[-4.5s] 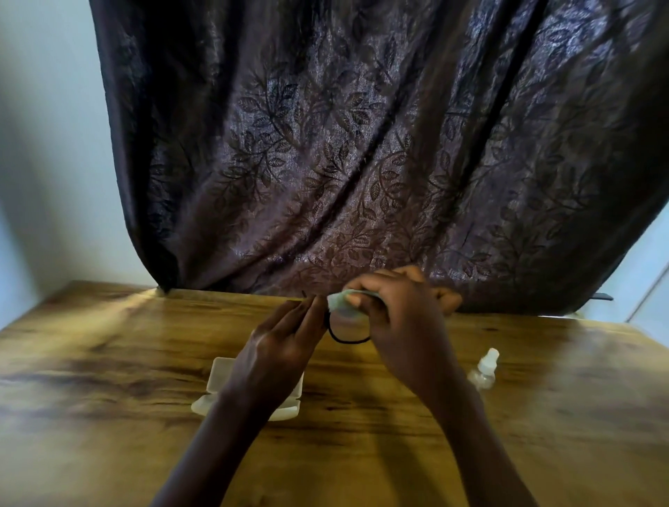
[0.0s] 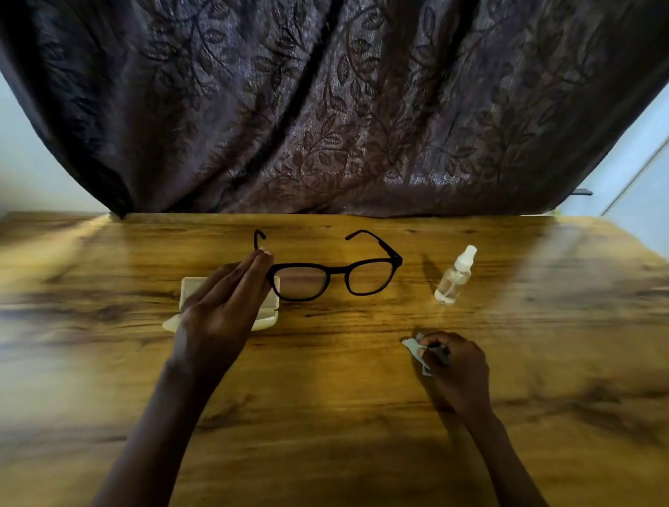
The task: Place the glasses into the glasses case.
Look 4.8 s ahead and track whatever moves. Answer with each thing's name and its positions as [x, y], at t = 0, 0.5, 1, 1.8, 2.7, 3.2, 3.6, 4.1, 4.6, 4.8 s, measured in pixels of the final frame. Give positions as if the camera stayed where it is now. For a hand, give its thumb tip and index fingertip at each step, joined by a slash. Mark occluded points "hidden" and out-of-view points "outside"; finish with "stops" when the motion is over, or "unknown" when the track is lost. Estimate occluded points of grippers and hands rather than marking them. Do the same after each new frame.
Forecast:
black-framed glasses: hidden hidden [346, 286] [314, 326] [314, 302] [305, 300] [301, 279] [312, 285] [280, 288] [242, 282]
right hand: [422, 350]/[421, 342] [438, 272]/[421, 281] [398, 257]/[399, 272] [370, 282]/[371, 304] [376, 276]/[381, 296] [354, 296]/[371, 308] [366, 282]/[367, 251] [381, 274]/[373, 266] [353, 275]/[348, 272] [303, 269]/[304, 266]

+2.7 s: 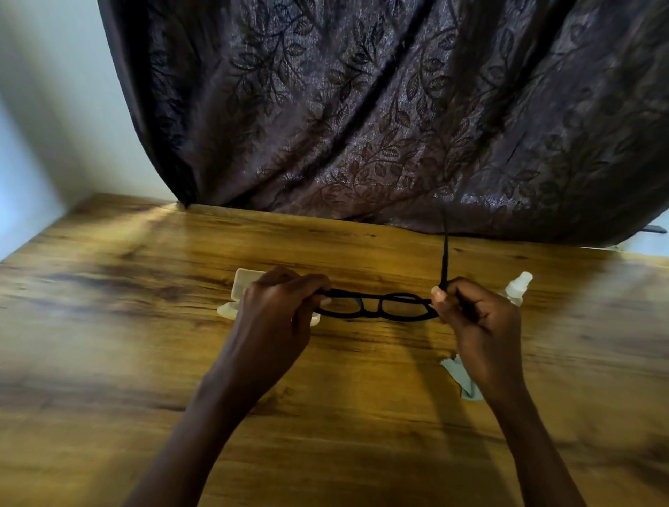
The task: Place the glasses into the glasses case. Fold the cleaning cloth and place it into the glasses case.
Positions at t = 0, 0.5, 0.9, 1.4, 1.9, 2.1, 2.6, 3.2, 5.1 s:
black-framed glasses: [371, 307] [364, 304] [364, 283] [376, 290] [343, 289] [304, 279] [271, 302] [272, 317] [275, 316]
left hand: [314, 304]/[328, 291] [306, 290]/[316, 288] [310, 278]/[317, 271] [301, 266]/[314, 265] [283, 279]/[286, 267] [251, 269]/[252, 263] [234, 287]/[227, 290] [239, 309]/[230, 302] [272, 347]/[259, 318]
right hand: [429, 290]/[432, 311] [406, 306]/[423, 321] [420, 295]/[426, 265] [437, 288]/[429, 279] [408, 286]/[403, 283] [356, 275]/[358, 271] [312, 296]/[318, 297] [314, 309]/[316, 310] [467, 371]/[476, 374]

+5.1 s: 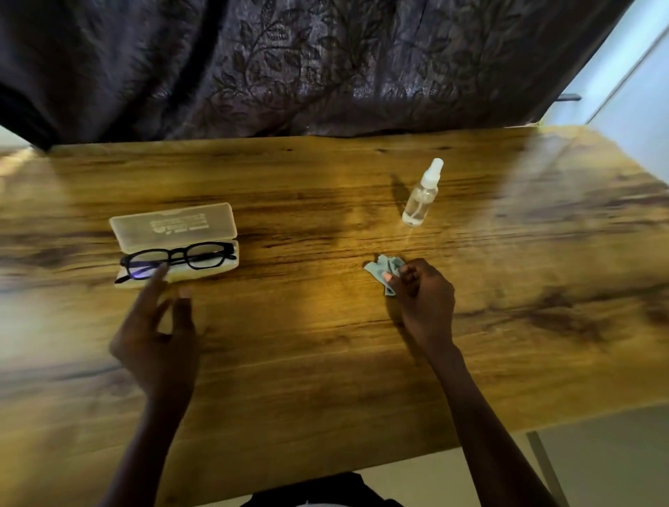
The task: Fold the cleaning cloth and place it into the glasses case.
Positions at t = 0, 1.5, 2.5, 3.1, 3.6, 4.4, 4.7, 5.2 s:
pale green cleaning cloth: [386, 273] [296, 347] [276, 334] [273, 212] outside [236, 34] [216, 9] outside
left hand: [175, 291]/[150, 263] [294, 339]/[293, 316] [280, 297]/[286, 304] [209, 195]/[206, 196] outside outside outside outside
right hand: [389, 270]/[399, 271] [287, 321]/[302, 308] [288, 287]/[280, 289] [313, 159]/[308, 143] outside outside outside outside

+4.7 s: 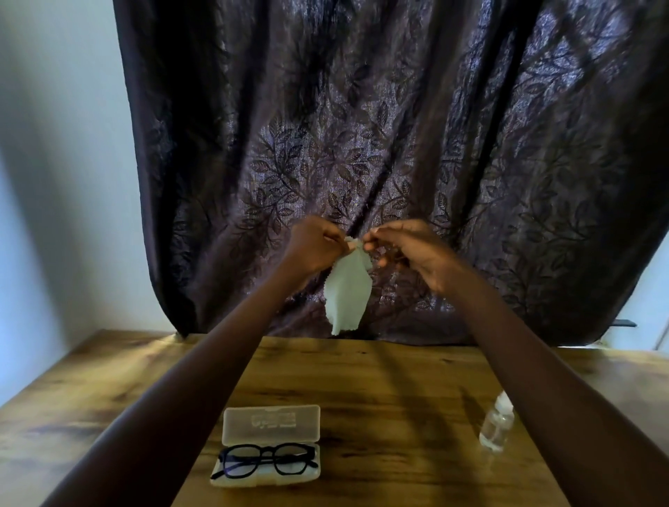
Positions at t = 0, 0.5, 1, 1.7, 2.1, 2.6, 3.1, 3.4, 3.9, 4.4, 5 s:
pale green cleaning cloth: [349, 287] [344, 280] [350, 282] [350, 277] [354, 278] [354, 272] [355, 273] [356, 268] [358, 264] [362, 255] [344, 283]
left hand: [348, 244]/[347, 242] [343, 236]/[340, 239] [347, 232]/[336, 245] [337, 225]/[338, 240] [352, 260]/[329, 216] [355, 259]/[343, 219] [351, 253]/[348, 241] [356, 243]/[352, 244] [359, 258]/[354, 236] [341, 249]/[346, 216] [318, 269]/[333, 263]
right hand: [372, 234]/[363, 242] [362, 262]/[363, 252] [371, 241]/[369, 246] [355, 252]/[378, 226] [363, 260]/[392, 227] [366, 259]/[376, 226] [371, 253]/[372, 250] [376, 246]/[376, 248] [370, 265]/[386, 230] [376, 249]/[401, 205] [367, 274]/[367, 256]

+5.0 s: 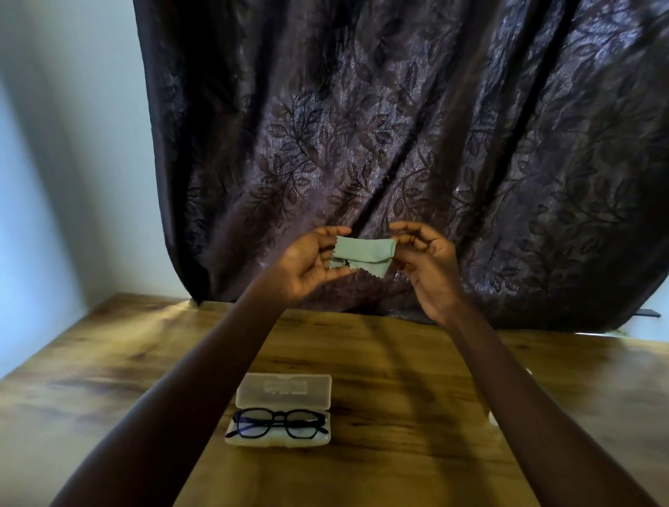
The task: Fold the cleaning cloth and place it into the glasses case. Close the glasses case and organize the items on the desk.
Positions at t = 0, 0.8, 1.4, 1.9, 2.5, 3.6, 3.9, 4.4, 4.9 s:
pale green cleaning cloth: [364, 255] [283, 406] [275, 414] [275, 417] [275, 417] hidden hidden hidden hidden
left hand: [336, 239]/[353, 234] [265, 400]/[254, 377] [262, 409]/[243, 372] [257, 452]/[245, 362] [243, 451]/[238, 379] [238, 429]/[227, 403] [236, 426]/[228, 403] [238, 428]/[239, 395] [234, 424]/[237, 397]
right hand: [388, 247]/[390, 228] [297, 402]/[304, 371] [288, 410]/[305, 352] [301, 450]/[299, 361] [296, 446]/[300, 376] [305, 419]/[309, 388] [305, 432]/[308, 391] [313, 422]/[310, 392] [315, 422]/[310, 392]

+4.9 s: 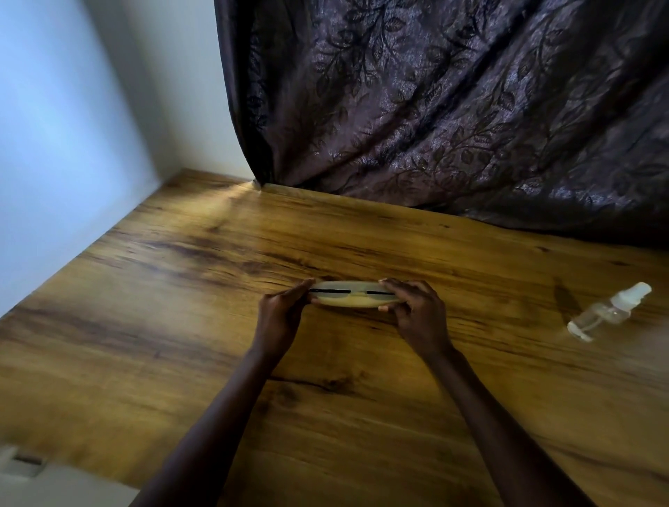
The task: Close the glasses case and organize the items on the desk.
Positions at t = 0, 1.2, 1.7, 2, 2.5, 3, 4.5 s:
translucent plastic glasses case: [354, 294] [357, 296] [370, 296] [423, 289] [442, 285] [448, 285] [447, 284]
small clear spray bottle: [608, 312] [608, 312] [608, 312] [608, 312] [608, 312] [613, 310] [522, 281]
left hand: [308, 297]/[312, 274] [315, 300]/[320, 282] [328, 300]/[330, 284] [377, 304]/[379, 284] [393, 318]/[401, 287] [396, 312]/[399, 280] [408, 294]/[402, 263]
right hand: [384, 306]/[381, 279] [384, 306]/[383, 278] [394, 312]/[398, 282] [447, 311]/[452, 284] [478, 307]/[475, 284] [548, 305]/[565, 299] [502, 291]/[560, 253]

